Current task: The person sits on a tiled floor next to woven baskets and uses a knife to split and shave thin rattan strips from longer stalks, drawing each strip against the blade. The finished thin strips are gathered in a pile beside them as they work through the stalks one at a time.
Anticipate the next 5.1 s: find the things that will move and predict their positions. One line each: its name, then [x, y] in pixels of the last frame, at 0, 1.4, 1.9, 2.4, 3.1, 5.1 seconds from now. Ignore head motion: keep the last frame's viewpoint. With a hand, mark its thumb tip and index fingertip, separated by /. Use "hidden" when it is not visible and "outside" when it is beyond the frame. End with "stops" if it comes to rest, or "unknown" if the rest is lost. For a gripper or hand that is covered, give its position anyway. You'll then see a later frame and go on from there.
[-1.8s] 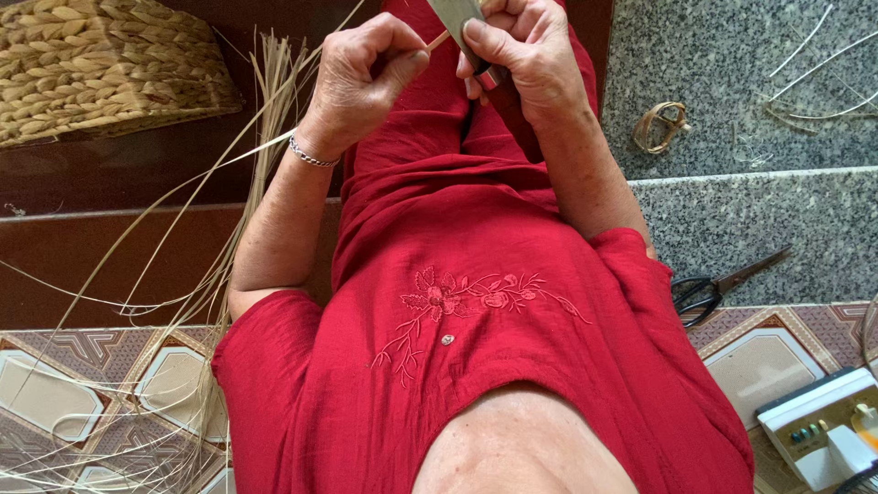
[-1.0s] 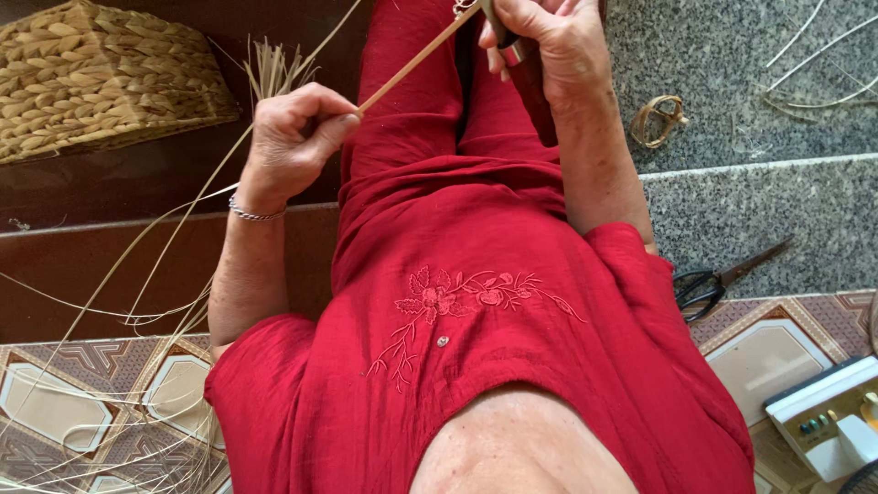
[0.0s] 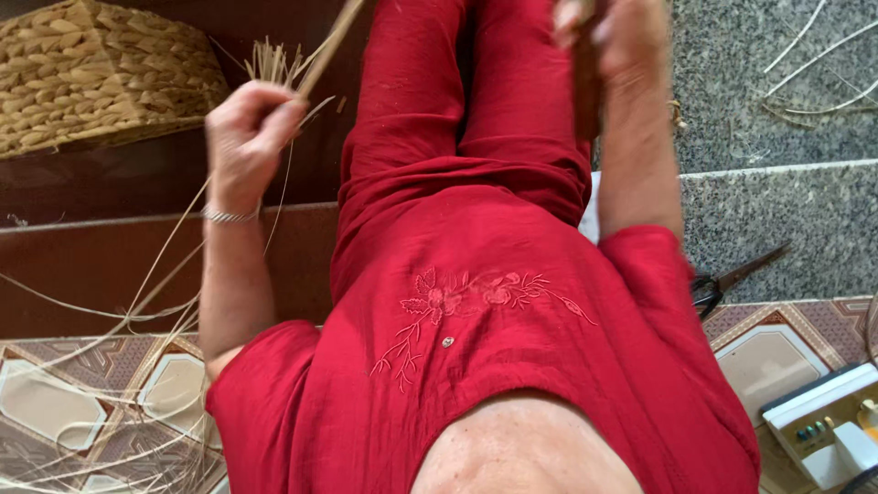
knife with wooden handle: hidden [553, 34] [548, 25] [545, 18] [524, 14] [318, 138]
long thin rattan strip: [302, 93] [324, 124] hidden hidden hidden hidden
left hand: [294, 107]/[294, 108] [316, 141]/[323, 138] unknown

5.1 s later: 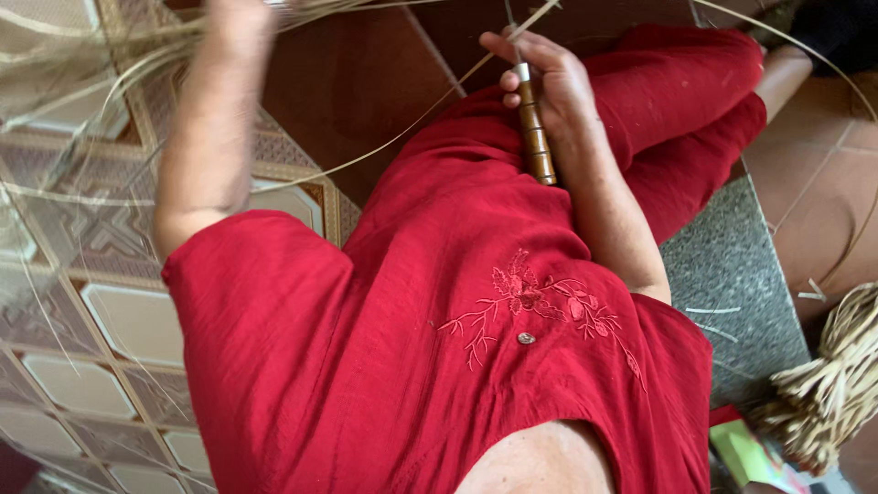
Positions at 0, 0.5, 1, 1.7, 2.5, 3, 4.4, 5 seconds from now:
knife with wooden handle: [524, 77] [564, 98] [647, 155] [622, 194] [652, 216] [673, 228] [641, 193] [673, 219]
long pale rattan strip: hidden hidden hidden [640, 140] [577, 140] [525, 127] [519, 92] [586, 97]
right hand: [522, 34]/[505, 23] [581, 57]/[565, 26] [697, 122]/[708, 67] [655, 170]/[675, 144] [689, 197]/[680, 196] [709, 205]/[695, 206] [680, 177]/[681, 170] [711, 203]/[700, 199]

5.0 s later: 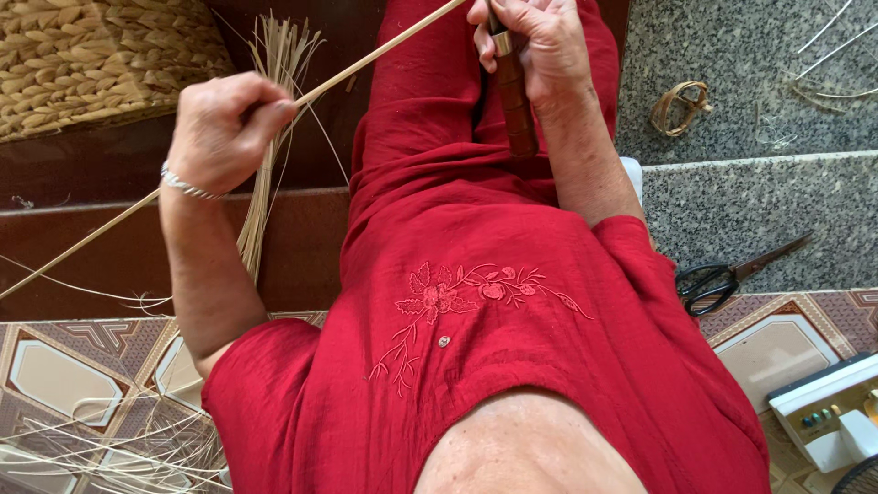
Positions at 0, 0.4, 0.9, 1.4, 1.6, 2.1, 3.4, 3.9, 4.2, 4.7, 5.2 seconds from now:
knife with wooden handle: [502, 45] [525, 35] [552, 28] [454, 68] [440, 81] [512, 46] [452, 73] [531, 25] [545, 20] [569, 12] [528, 40]
long pale rattan strip: [298, 103] [236, 141] [218, 126] [322, 81] [277, 136] [311, 93] [248, 155] [300, 102] [238, 96] [262, 62] [293, 65]
left hand: [288, 104]/[280, 108] [224, 144]/[215, 142] [144, 169]/[141, 166] [298, 77]/[280, 35] [388, 46]/[387, 43] [299, 85]/[299, 98] [373, 64]/[373, 62] [290, 108]/[291, 110] [232, 104]/[239, 96] [259, 67]/[254, 61] [293, 63]/[277, 42]
right hand: outside/[493, 6] outside outside [452, 19]/[453, 15] [433, 36]/[442, 21] outside/[504, 6] [441, 31]/[445, 8] outside unknown

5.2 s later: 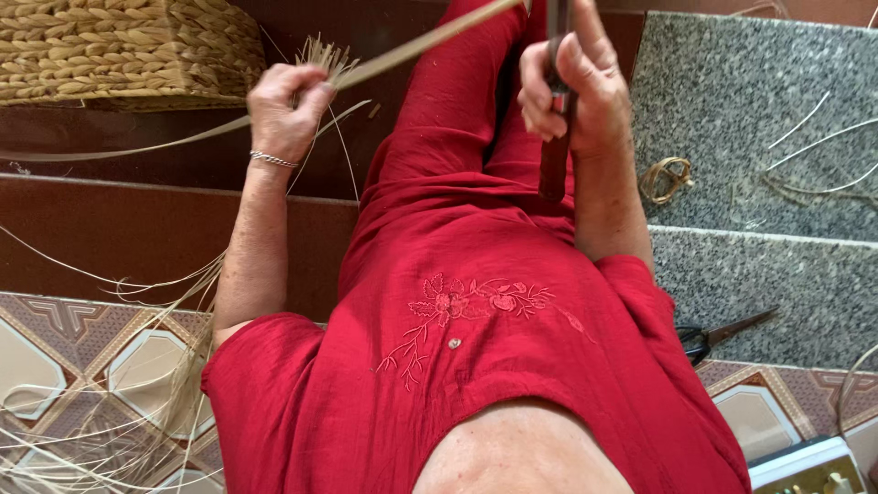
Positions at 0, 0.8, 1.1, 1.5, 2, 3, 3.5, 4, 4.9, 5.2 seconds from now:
knife with wooden handle: [558, 96] [557, 162] [552, 162] [545, 165] stops
long pale rattan strip: [333, 84] [301, 114] [304, 126] [305, 149] [312, 155] [313, 152] [313, 148] [313, 157] stops
left hand: [334, 81]/[324, 61] [495, 73]/[496, 73] [505, 97]/[507, 94] [513, 105]/[507, 107] [512, 114]/[502, 120] [520, 123]/[505, 127] [518, 119]/[498, 124] [520, 125]/[499, 128] stops
right hand: [577, 40]/outside [604, 129]/[573, 75] [606, 135]/[558, 88] [586, 144]/[532, 109] [580, 146]/[525, 132] [585, 153]/[527, 127] stops

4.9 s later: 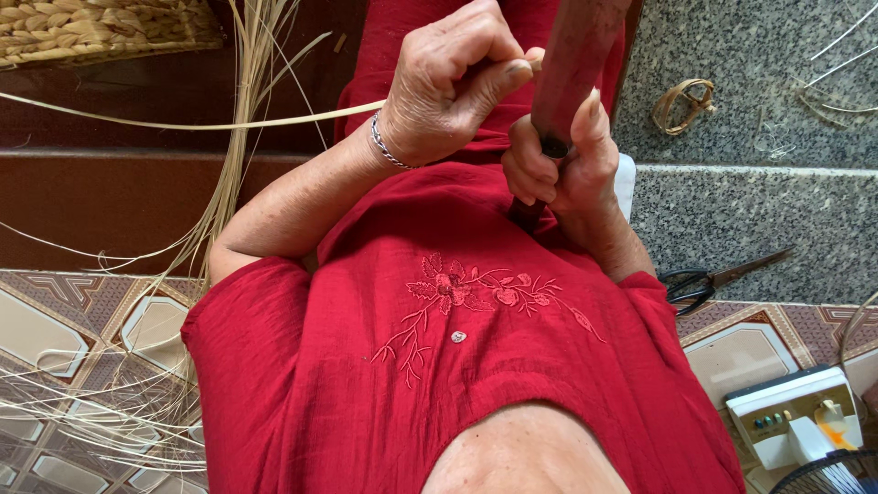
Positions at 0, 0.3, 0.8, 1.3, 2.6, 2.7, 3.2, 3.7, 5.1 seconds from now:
knife with wooden handle: [560, 117] [559, 116] [558, 116] [556, 117] [550, 117] [548, 116] [546, 106] [555, 113] [555, 99]
long pale rattan strip: [281, 122] [280, 129] [279, 112] [278, 86] [281, 55] [280, 54] [279, 72] [287, 58] [306, 65]
left hand: [537, 69]/[510, 67] [538, 70]/[514, 69] [534, 72]/[510, 71] [520, 72]/[492, 77] [511, 86]/[478, 88] [511, 85]/[479, 90] [508, 72]/[492, 80] [501, 77]/[482, 79] [536, 92]/[539, 80]
right hand: [610, 102]/[536, 64] [612, 98]/[538, 64] [609, 103]/[536, 66] [602, 91]/[529, 68] [589, 84]/[515, 83] [587, 83]/[515, 82] [592, 64]/[521, 68] [600, 69]/[514, 74] [595, 47]/[551, 126]

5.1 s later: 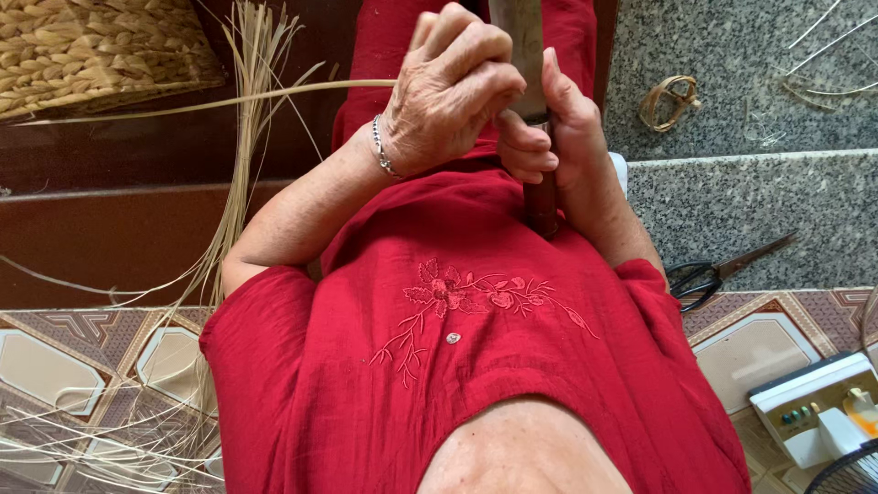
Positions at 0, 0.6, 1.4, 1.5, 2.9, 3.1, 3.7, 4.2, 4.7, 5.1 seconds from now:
knife with wooden handle: [531, 103] [559, 75] [507, 332] [512, 359] outside outside outside outside [558, 10] outside
long pale rattan strip: [295, 89] [300, 86] [309, 140] [304, 151] [443, 32] [448, 2] outside outside outside outside
left hand: [511, 97]/[511, 86] [461, 85]/[460, 70] [452, 253]/[461, 246] [449, 279]/[453, 266] [424, 40]/[395, 42] [431, 11]/[408, 9] outside outside outside outside
right hand: [563, 51]/[530, 128] [608, 11]/[537, 37] [602, 290]/[498, 278] [610, 317]/[500, 299] outside outside outside outside outside outside

